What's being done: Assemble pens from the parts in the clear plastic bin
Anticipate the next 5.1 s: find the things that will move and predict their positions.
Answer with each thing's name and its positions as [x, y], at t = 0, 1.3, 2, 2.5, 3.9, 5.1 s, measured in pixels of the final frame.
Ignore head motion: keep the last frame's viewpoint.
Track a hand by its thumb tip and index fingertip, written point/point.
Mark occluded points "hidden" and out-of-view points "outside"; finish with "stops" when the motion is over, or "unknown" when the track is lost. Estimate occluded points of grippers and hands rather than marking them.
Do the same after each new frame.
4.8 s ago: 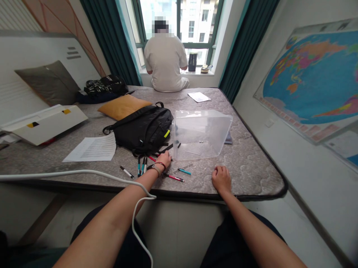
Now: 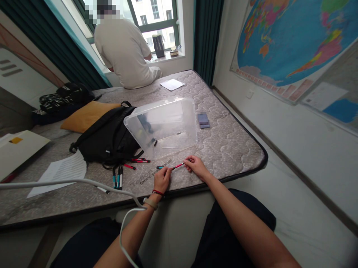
red pen barrel: [179, 165] [195, 153] [195, 153] [196, 154] [200, 152] [197, 151]
black pen grip with refill: [171, 169] [168, 166] [169, 167] [169, 167] [150, 174] [149, 174]
left hand: [171, 169]/[171, 175] [164, 166]/[167, 175] [165, 166]/[168, 176] [166, 166]/[168, 175] [146, 175]/[146, 181] [146, 175]/[146, 181]
right hand: [184, 161]/[186, 161] [199, 152]/[195, 150] [196, 153]/[195, 143] [197, 149]/[199, 145] [201, 150]/[202, 148] [194, 153]/[195, 150]

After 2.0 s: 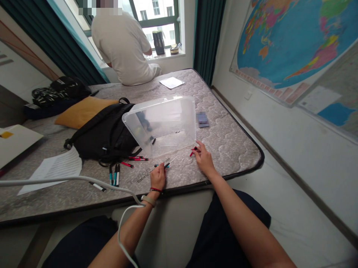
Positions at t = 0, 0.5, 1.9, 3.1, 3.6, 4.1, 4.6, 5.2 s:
red pen barrel: [194, 152] [195, 153] [199, 150] [196, 150] [192, 152] [177, 166] [172, 165] [175, 166]
black pen grip with refill: [167, 165] [167, 165] [148, 172] [147, 172] stops
left hand: [163, 164]/[166, 174] [164, 164]/[166, 173] [144, 173]/[144, 179] [144, 173]/[144, 179] [144, 172]/[142, 173] [177, 173]/[173, 164] [174, 165]/[175, 165] [176, 166]/[175, 165]
right hand: [194, 151]/[194, 142] [196, 148]/[198, 144] [200, 149]/[201, 147] [193, 152]/[194, 148] [193, 150]/[195, 148] [181, 161]/[184, 160] [182, 163]/[183, 167] [182, 161]/[181, 170]

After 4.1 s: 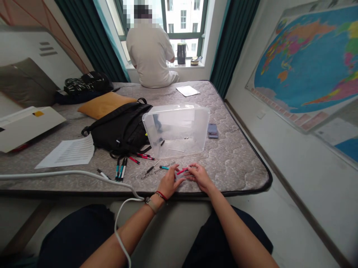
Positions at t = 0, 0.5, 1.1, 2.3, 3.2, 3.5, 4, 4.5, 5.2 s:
red pen barrel: [182, 171] [177, 170] [181, 171] [178, 171] [178, 171] [180, 170] [178, 173] [160, 165] [175, 162]
left hand: [181, 178]/[179, 169] [179, 170]/[179, 170] [182, 172]/[181, 170] [171, 166]/[171, 179] [171, 166]/[172, 178] [173, 167]/[172, 173] [172, 167]/[174, 174] [157, 159]/[160, 169] [171, 161]/[172, 169]
right hand: [188, 167]/[190, 167] [188, 169]/[187, 173] [187, 167]/[186, 177] [184, 167]/[187, 177] [183, 169]/[185, 176] [185, 168]/[186, 176] [186, 168]/[186, 174] [191, 164]/[191, 163] [185, 163]/[184, 159]

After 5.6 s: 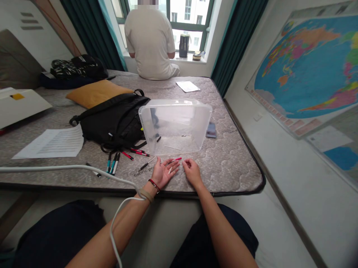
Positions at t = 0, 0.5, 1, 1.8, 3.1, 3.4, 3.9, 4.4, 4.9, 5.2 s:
teal pen barrel: [159, 165] [159, 165] [159, 165] [159, 165] [159, 165] [162, 167] [163, 167] [171, 165] [167, 163] [158, 164]
left hand: [159, 157]/[171, 159] [162, 158]/[170, 160] [170, 172]/[170, 166] [169, 178]/[169, 176] [169, 174]/[171, 172] [169, 176]/[169, 173] [162, 168]/[164, 165] [172, 168]/[172, 166] [169, 167]/[169, 165] [161, 168]/[162, 165]
right hand: [183, 162]/[182, 164] [169, 175]/[167, 175] [171, 174]/[170, 172] [170, 173]/[172, 180] [194, 159]/[194, 158] [196, 159]/[197, 158] [192, 161]/[190, 158] [182, 165]/[179, 163] [187, 164]/[183, 157] [185, 167]/[181, 165]

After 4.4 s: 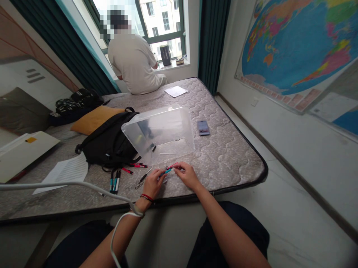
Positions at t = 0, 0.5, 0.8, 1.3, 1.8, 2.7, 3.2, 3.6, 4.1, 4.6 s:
teal pen barrel: [167, 171] [162, 171] [154, 174] [156, 179] [153, 179] [142, 176] [110, 190] [107, 191] [111, 194] [114, 194]
black pen grip with refill: [143, 177] [143, 177] [143, 177] [143, 177] [143, 177] [143, 177] [142, 179] [144, 177] [138, 166] [131, 165]
left hand: [166, 175]/[167, 173] [163, 175]/[164, 172] [156, 176]/[157, 174] [159, 181]/[160, 178] [158, 182]/[160, 178] [152, 178]/[154, 178] [128, 187]/[132, 184] [126, 186]/[132, 183] [131, 188]/[136, 185] [134, 189]/[137, 186]
right hand: [175, 170]/[172, 168] [179, 167]/[174, 162] [182, 170]/[177, 169] [162, 176]/[162, 175] [160, 178]/[158, 176] [169, 175]/[167, 175] [146, 178]/[142, 177] [148, 176]/[147, 174] [134, 171]/[137, 170] [125, 171]/[131, 167]

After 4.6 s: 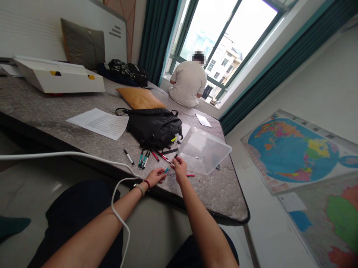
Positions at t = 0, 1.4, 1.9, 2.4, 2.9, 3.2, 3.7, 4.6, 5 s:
black pen grip with refill: [176, 157] [170, 164] [169, 165] [171, 167] [173, 168] stops
right hand: [173, 159]/[175, 159] [167, 167]/[167, 168] [168, 168]/[168, 168] [167, 169]/[168, 166] [170, 168]/[171, 171] [174, 169]/[171, 169] [173, 169]/[171, 169] [173, 170]/[171, 170] [176, 170]/[172, 170]

